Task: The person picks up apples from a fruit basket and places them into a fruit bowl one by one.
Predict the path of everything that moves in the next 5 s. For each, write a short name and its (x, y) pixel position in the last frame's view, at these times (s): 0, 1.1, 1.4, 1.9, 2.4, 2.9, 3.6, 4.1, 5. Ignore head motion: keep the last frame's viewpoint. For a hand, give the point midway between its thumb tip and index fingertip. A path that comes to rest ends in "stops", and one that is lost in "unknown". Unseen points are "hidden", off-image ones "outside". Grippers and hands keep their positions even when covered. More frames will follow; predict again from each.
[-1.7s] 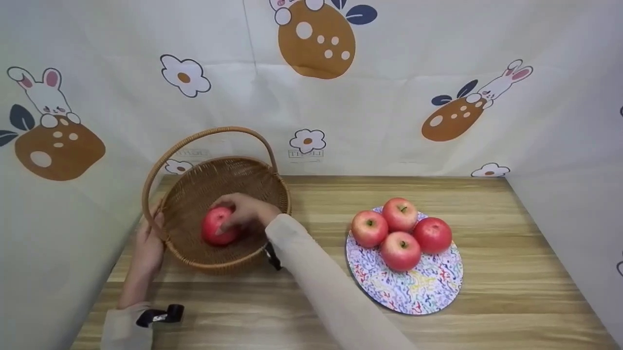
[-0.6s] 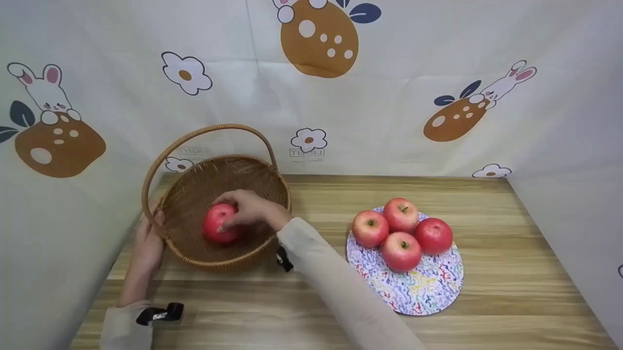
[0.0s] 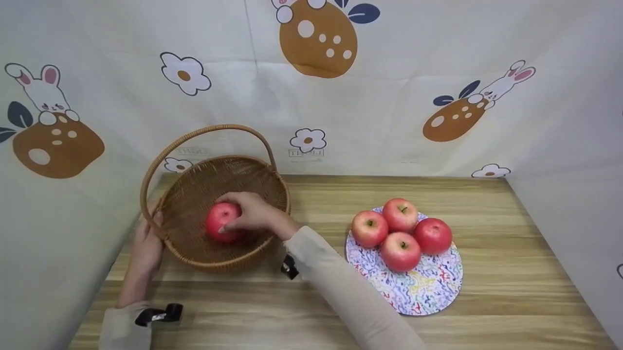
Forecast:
red apple: (224, 222) (227, 217) (228, 216) (231, 215) (236, 217) (239, 218) (253, 222) (266, 226) (293, 239)
right hand: (216, 218) (218, 216) (218, 215) (221, 214) (226, 216) (231, 218) (244, 221) (257, 225) (287, 239)

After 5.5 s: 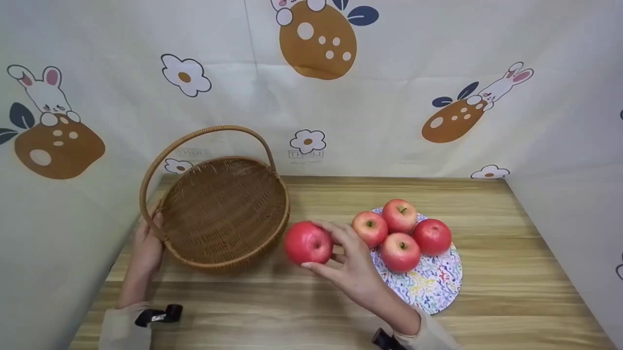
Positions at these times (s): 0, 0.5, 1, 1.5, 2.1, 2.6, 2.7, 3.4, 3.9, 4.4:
red apple: (308, 244) (319, 251) (327, 256) (339, 258) (358, 259) (373, 263) (376, 263) (407, 267) (423, 267) (436, 268)
right hand: (302, 245) (312, 250) (321, 257) (334, 259) (354, 262) (369, 265) (372, 266) (404, 266) (420, 266) (435, 267)

